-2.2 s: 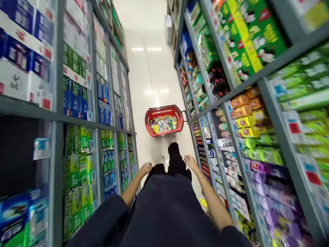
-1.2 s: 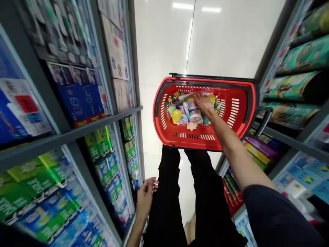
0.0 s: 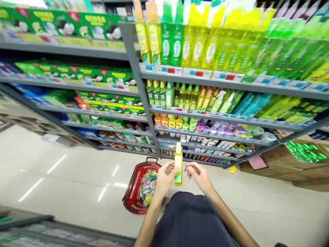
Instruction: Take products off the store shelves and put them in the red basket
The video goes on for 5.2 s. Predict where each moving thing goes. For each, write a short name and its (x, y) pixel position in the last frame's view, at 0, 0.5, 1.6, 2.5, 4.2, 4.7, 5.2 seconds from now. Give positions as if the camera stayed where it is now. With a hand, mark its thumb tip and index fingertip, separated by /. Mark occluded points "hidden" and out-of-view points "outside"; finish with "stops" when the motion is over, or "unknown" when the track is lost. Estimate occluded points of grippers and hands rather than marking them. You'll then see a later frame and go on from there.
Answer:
yellow spray bottle with peach cap: (178, 165) (237, 160) (218, 99) (214, 100) hidden hidden hidden
left hand: (180, 166)/(178, 163) (248, 163)/(237, 159) (209, 110)/(209, 111) (212, 109)/(210, 107) (154, 172)/(153, 173) unknown
right hand: (188, 167)/(185, 166) (256, 163)/(245, 160) (222, 95)/(220, 96) (217, 96)/(217, 97) (190, 188)/(195, 183) (187, 186)/(191, 182) (182, 187)/(183, 187)

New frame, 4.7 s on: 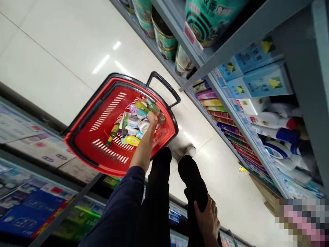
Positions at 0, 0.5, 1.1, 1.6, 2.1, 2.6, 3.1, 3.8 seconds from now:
mint green spray bottle: (134, 128) (98, 153) hidden hidden hidden hidden hidden hidden
right hand: (198, 200)/(207, 192) (196, 232)/(194, 217) unknown

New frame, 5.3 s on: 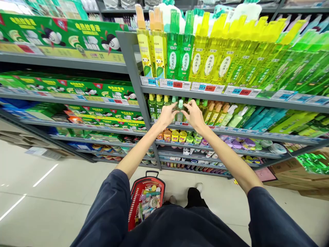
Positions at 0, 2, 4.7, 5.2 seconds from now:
blue and white tube: hidden hidden (146, 210) (138, 202)
left hand: (178, 111)/(181, 104) (164, 172)/(164, 177) (149, 208)/(150, 207) (139, 198)/(142, 200)
right hand: (182, 111)/(181, 105) (186, 151)/(186, 152) (184, 214)/(190, 205) (184, 220)/(191, 211)

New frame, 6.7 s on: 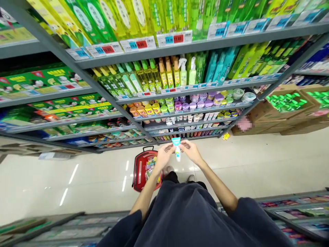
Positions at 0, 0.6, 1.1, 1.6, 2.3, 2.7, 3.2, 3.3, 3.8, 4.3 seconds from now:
blue and white tube: (177, 148) (182, 133) (179, 125) (178, 119) stops
left hand: (177, 147)/(177, 144) (183, 133)/(183, 133) (179, 125)/(179, 125) (178, 122)/(177, 119) (179, 123)/(177, 120) (179, 123)/(177, 121) (176, 123)/(175, 122) (175, 124)/(174, 124) (175, 125)/(175, 125) (174, 125)/(175, 126)
right hand: (178, 146)/(179, 144) (183, 132)/(183, 133) (179, 125)/(180, 124) (177, 119)/(177, 119) (176, 122)/(177, 122) (177, 122)/(177, 122) (179, 122)/(178, 121) (179, 122)/(180, 122) (179, 124)/(180, 125) (179, 125)/(179, 125)

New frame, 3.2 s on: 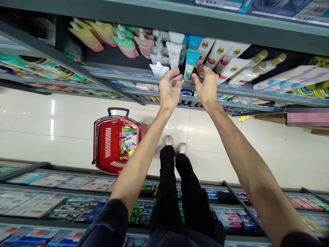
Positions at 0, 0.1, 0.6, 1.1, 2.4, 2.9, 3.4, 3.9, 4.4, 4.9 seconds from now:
yellow bottle with blue cap: (133, 154) (133, 154) (133, 154) (133, 154) (133, 154) (127, 151) (117, 145) (172, 137) (189, 132) (180, 120)
left hand: (183, 74)/(182, 69) (178, 76)/(176, 74) (177, 79)/(178, 80) (175, 80)/(176, 83) unknown
right hand: (193, 71)/(192, 69) (195, 74)/(195, 73) (191, 81)/(191, 82) (190, 83)/(190, 84) unknown

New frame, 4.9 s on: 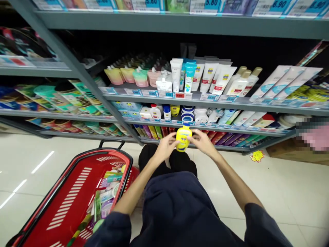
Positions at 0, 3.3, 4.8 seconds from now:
yellow bottle with blue cap: (184, 137) (173, 113) (170, 113)
left hand: (181, 141)/(179, 133) (168, 113)/(169, 105) (130, 146)/(133, 145)
right hand: (187, 138)/(187, 131) (173, 112)/(176, 107) (179, 153)/(179, 150)

